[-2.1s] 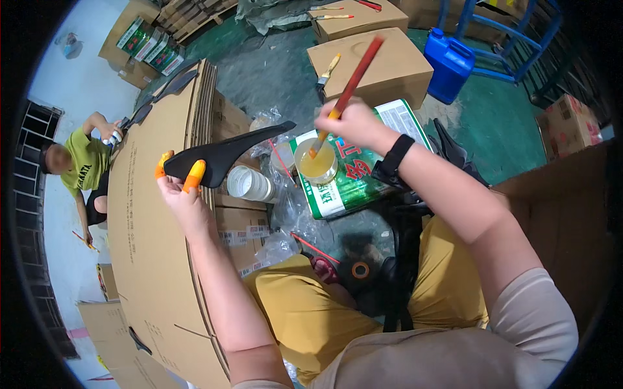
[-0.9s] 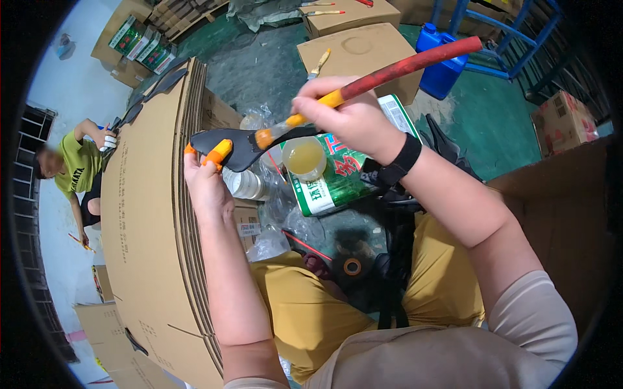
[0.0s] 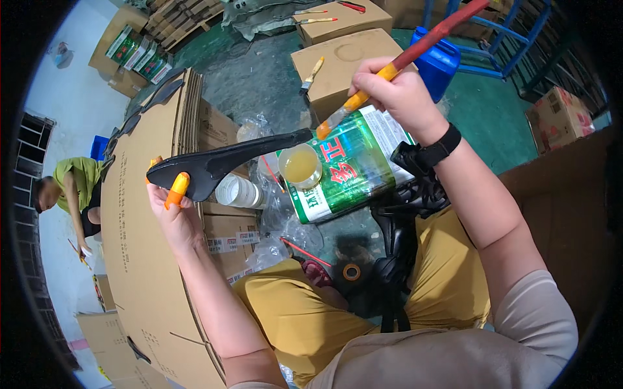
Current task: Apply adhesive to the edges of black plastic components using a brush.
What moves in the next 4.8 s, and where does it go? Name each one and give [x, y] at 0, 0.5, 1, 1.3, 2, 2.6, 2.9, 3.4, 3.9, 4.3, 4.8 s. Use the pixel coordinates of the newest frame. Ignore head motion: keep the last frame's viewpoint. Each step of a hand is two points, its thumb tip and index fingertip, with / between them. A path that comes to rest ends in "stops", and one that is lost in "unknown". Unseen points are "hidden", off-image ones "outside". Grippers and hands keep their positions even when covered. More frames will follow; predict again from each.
red and yellow handled brush: [399, 64] [393, 82] [373, 57] [360, 65] [353, 74] [346, 77] [367, 70] [341, 77] [380, 54] [381, 56] [431, 46]
black V-shaped plastic component: [220, 161] [225, 160] [213, 176] [212, 181] [252, 197] [260, 197] [255, 198] [255, 193] [240, 172] [247, 162] [234, 151]
left hand: [179, 184]/[158, 159] [183, 180]/[166, 157] [182, 198]/[148, 175] [175, 211]/[142, 183] [177, 224]/[186, 220] [248, 237]/[234, 240] [225, 234]/[215, 242] [234, 230]/[203, 185] [214, 202]/[170, 177] [221, 180]/[184, 154] [197, 174]/[178, 153]
right hand: [356, 77]/[353, 91] [326, 105]/[328, 111] [350, 57]/[347, 72] [326, 76]/[325, 91] [327, 81]/[328, 99] [322, 86]/[323, 105] [340, 80]/[343, 94] [321, 67]/[320, 90] [355, 54]/[353, 70] [325, 56]/[323, 81] [380, 60]/[380, 67]

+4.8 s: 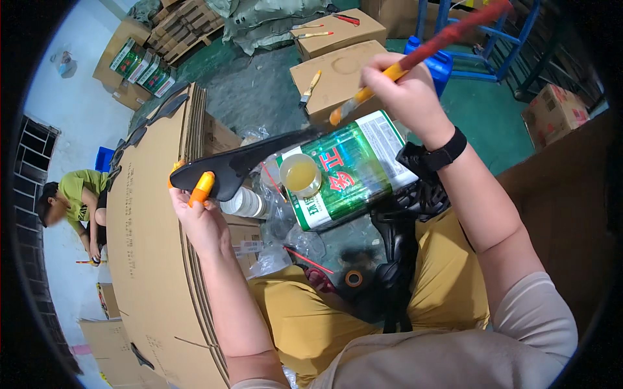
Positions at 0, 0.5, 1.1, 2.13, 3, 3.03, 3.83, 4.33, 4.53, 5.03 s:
red and yellow handled brush: [414, 58] [374, 154] hidden [382, 171] [398, 153] [400, 150] [369, 97] [424, 139] [401, 177] [381, 179]
black V-shaped plastic component: [238, 162] [267, 115] [330, 90] [353, 163] [370, 167] [370, 167] [349, 179] stops
left hand: [204, 184]/[187, 163] [241, 150]/[227, 143] [311, 135]/[274, 107] [318, 214]/[316, 184] [350, 201]/[354, 192] [351, 201]/[355, 192] [337, 214]/[340, 203] [326, 221]/[331, 211] [329, 220]/[333, 208] [326, 219]/[333, 204]
right hand: [367, 75]/[368, 82] [351, 126]/[357, 123] [341, 119]/[348, 115] [376, 170]/[381, 152] [398, 157]/[398, 142] [398, 151]/[400, 136] [329, 114]/[327, 119] [388, 125]/[385, 126] [389, 168]/[399, 161] [376, 184]/[383, 170]

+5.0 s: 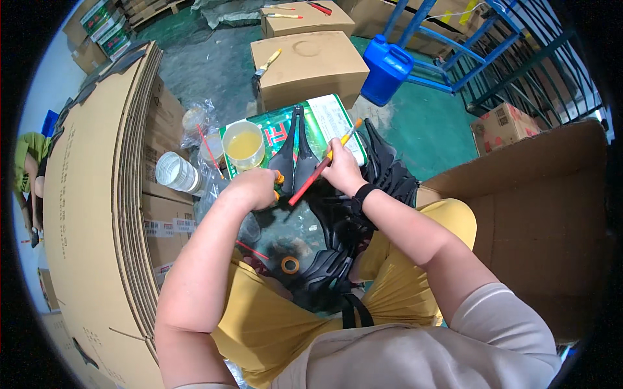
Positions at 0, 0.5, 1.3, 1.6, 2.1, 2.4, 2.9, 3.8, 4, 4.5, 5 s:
red and yellow handled brush: [326, 160] [331, 149] [345, 142] [358, 124] [327, 78] [265, 98] [284, 104] [304, 129] [333, 120] [376, 157] [362, 159]
left hand: [267, 194]/[275, 180] [272, 188]/[279, 177] [281, 196]/[287, 177] [278, 196]/[285, 177] [288, 242]/[293, 233] [290, 252]/[293, 241] [288, 256]/[291, 243] [291, 260]/[299, 239] [281, 255]/[287, 232] [276, 196]/[280, 182] [267, 188]/[276, 177]
right hand: [320, 166]/[330, 152] [325, 149]/[338, 137] [342, 143]/[350, 131] [351, 122]/[364, 114] [288, 87]/[286, 98] [242, 129]/[251, 125] [249, 124]/[250, 122] [300, 116]/[294, 126] [336, 111]/[325, 115] [348, 153]/[347, 148] [336, 155]/[336, 153]

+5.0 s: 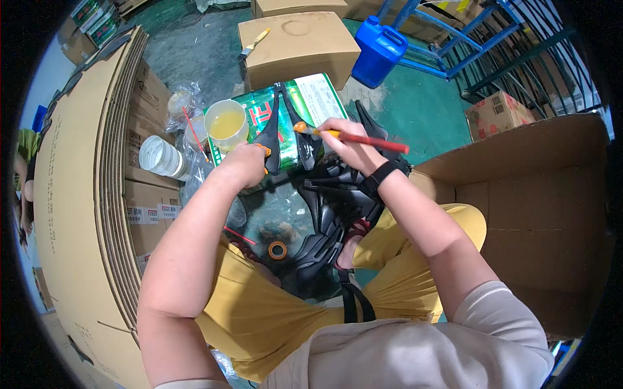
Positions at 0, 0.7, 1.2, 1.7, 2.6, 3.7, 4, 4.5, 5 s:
red and yellow handled brush: [350, 138] [372, 163] [361, 135] [362, 142] [368, 147] [333, 154] [324, 136] [314, 149] [316, 135]
left hand: [251, 170]/[261, 158] [259, 166]/[260, 160] [256, 165]/[260, 161] [259, 165]/[261, 160] [258, 168]/[261, 162] [209, 166]/[220, 148] stops
right hand: [323, 134]/[323, 133] [342, 166]/[340, 165] [329, 131]/[330, 132] [337, 141]/[338, 140] [340, 143]/[341, 144] [302, 167]/[306, 168] [291, 138]/[296, 139] [281, 155]/[284, 153] [282, 143]/[285, 146]

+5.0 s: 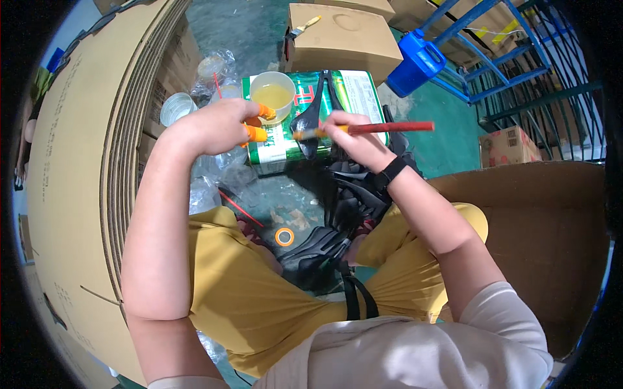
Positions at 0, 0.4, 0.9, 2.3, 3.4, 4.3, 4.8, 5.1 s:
red and yellow handled brush: [363, 128] [376, 140] [379, 137] [493, 115] [438, 66] [419, 61] stops
black V-shaped plastic component: [323, 113] [323, 113] [323, 113] [350, 118] [53, 304] [79, 335] stops
left hand: [248, 133]/[262, 118] [251, 132]/[263, 115] [257, 116]/[261, 96] [339, 63]/[343, 46] [87, 332]/[85, 325] [96, 348]/[94, 342] [98, 349]/[96, 345] [101, 352]/[99, 346]
right hand: [328, 129]/[329, 132] [341, 142]/[342, 145] [346, 149]/[344, 155] [478, 84]/[471, 78] [416, 42]/[408, 37] [402, 43]/[394, 40] stops

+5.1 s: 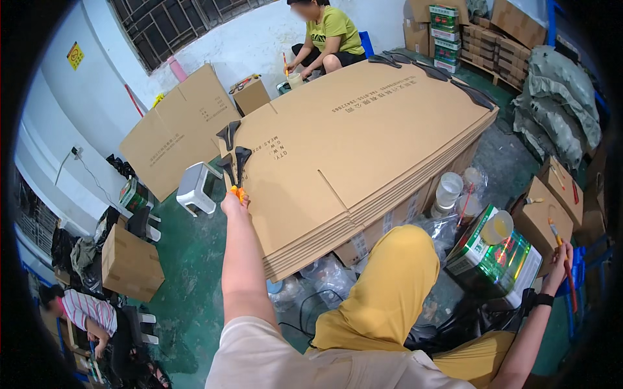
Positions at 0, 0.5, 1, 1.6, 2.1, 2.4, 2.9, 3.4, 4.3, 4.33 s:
red and yellow handled brush: [567, 263] [568, 265] [567, 268] [567, 269] [567, 269] [570, 295] hidden hidden [568, 323] [569, 322]
black V-shaped plastic component: hidden hidden hidden hidden hidden hidden [399, 340] [407, 335] [459, 325] [463, 323]
left hand: [229, 190]/[233, 188] [241, 197]/[241, 197] [232, 196]/[228, 194] [230, 203]/[226, 202] [252, 138]/[263, 128] [477, 279]/[474, 278] [415, 333]/[413, 326] [433, 324]/[426, 326] [475, 310]/[472, 308] [479, 307]/[475, 305]
right hand: [565, 244]/[562, 240] [565, 246]/[564, 242] [565, 250]/[563, 245] [564, 250]/[561, 246] [565, 244]/[565, 237] [573, 263]/[572, 258] [583, 300]/[583, 289] [580, 295]/[580, 288] [573, 297]/[574, 286] [573, 298]/[574, 286]

